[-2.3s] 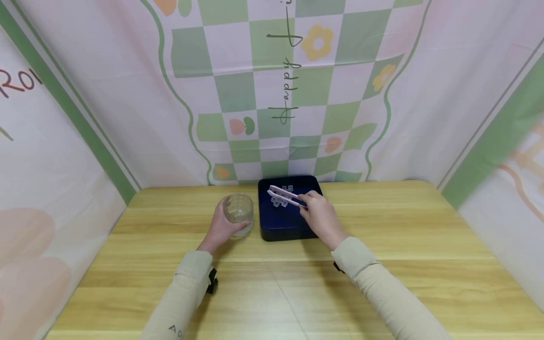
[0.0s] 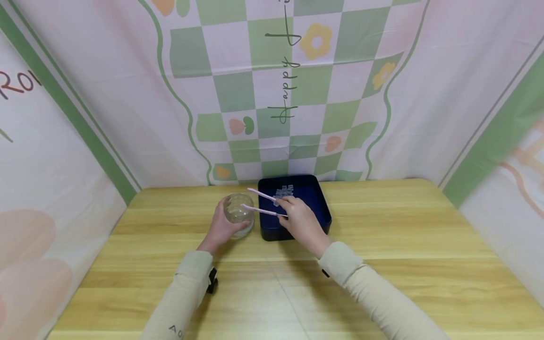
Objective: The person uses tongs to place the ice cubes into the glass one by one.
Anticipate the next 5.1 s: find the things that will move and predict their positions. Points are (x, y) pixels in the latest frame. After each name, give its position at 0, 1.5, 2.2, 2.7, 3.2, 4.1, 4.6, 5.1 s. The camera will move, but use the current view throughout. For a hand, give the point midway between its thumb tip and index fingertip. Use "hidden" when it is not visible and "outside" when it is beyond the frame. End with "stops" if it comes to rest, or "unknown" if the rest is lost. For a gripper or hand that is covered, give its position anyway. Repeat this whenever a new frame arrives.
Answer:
pink tongs: (266, 204) (295, 205) (294, 206) (294, 207) (296, 204) (285, 194) (267, 202) (263, 207)
clear ice cube: hidden (282, 201) (282, 201) (282, 203) (282, 200) (268, 189) (248, 196) (245, 203)
right hand: (288, 208) (317, 209) (317, 210) (317, 211) (319, 208) (309, 200) (290, 206) (287, 211)

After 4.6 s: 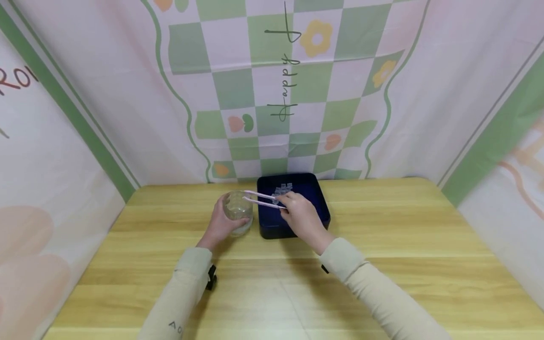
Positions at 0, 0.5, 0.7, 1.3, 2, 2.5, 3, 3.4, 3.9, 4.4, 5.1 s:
pink tongs: (266, 200) (262, 205) (262, 205) (263, 205) (282, 198) (285, 203) (285, 204) (285, 204) (286, 205) (286, 206) (289, 201)
right hand: (289, 205) (286, 210) (286, 210) (286, 208) (304, 203) (308, 207) (308, 208) (307, 208) (308, 210) (309, 211) (312, 205)

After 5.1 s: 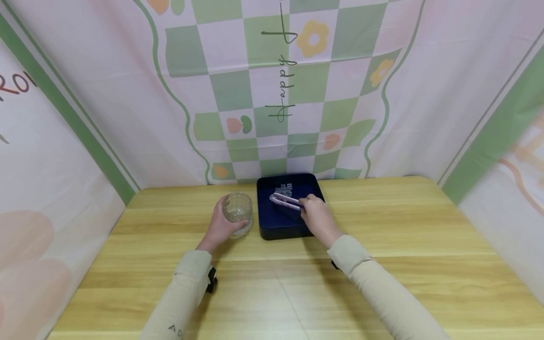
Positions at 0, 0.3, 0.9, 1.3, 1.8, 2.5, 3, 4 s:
pink tongs: (288, 201) (287, 194) (271, 195) (259, 205) (258, 206) (272, 196) (288, 192) (294, 201)
clear ice cube: (274, 196) (271, 187) (252, 189) (240, 200) hidden hidden hidden hidden
right hand: (311, 205) (310, 199) (294, 201) (283, 210) (281, 211) (294, 202) (310, 197) (317, 205)

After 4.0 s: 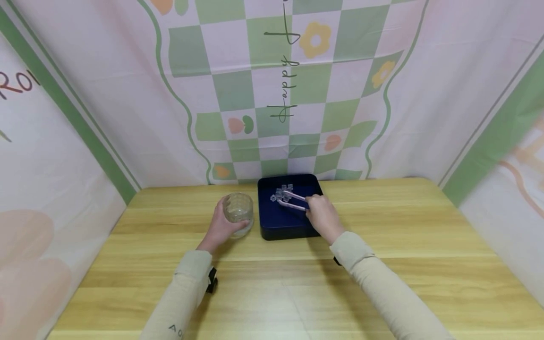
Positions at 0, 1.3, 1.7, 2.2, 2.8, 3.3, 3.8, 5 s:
pink tongs: (295, 201) (296, 204) (296, 204) (297, 196) (284, 193) (264, 203) (262, 206) (274, 195)
clear ice cube: (284, 198) (284, 199) (284, 199) (284, 190) (268, 187) (246, 198) (243, 202) hidden
right hand: (318, 206) (320, 211) (320, 209) (322, 202) (308, 199) (288, 208) (285, 211) (296, 201)

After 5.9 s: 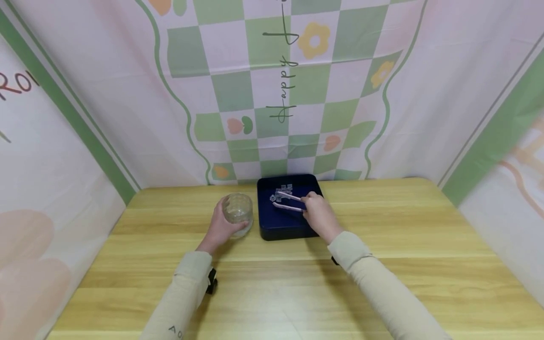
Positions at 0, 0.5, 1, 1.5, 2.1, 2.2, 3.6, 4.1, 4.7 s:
pink tongs: (291, 202) (289, 203) (289, 203) (289, 205) (292, 199) (292, 197) (259, 206) (260, 206) (268, 198)
clear ice cube: (279, 199) (279, 199) (279, 199) (276, 201) (278, 195) (278, 193) (240, 202) hidden hidden
right hand: (313, 206) (311, 206) (313, 208) (312, 209) (316, 204) (317, 202) (283, 210) (284, 210) (292, 202)

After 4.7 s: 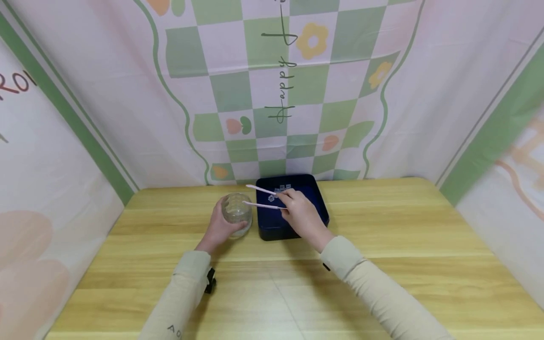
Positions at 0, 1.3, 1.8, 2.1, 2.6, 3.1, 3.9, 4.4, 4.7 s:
pink tongs: (267, 198) (298, 198) (297, 200) (298, 201) (298, 200) (297, 196) (279, 191) (262, 202) (261, 205)
clear ice cube: hidden (287, 195) (287, 195) (287, 196) (286, 196) (284, 190) (262, 186) (243, 197) (242, 200)
right hand: (291, 202) (321, 202) (321, 204) (322, 206) (321, 204) (321, 200) (304, 198) (287, 206) (285, 209)

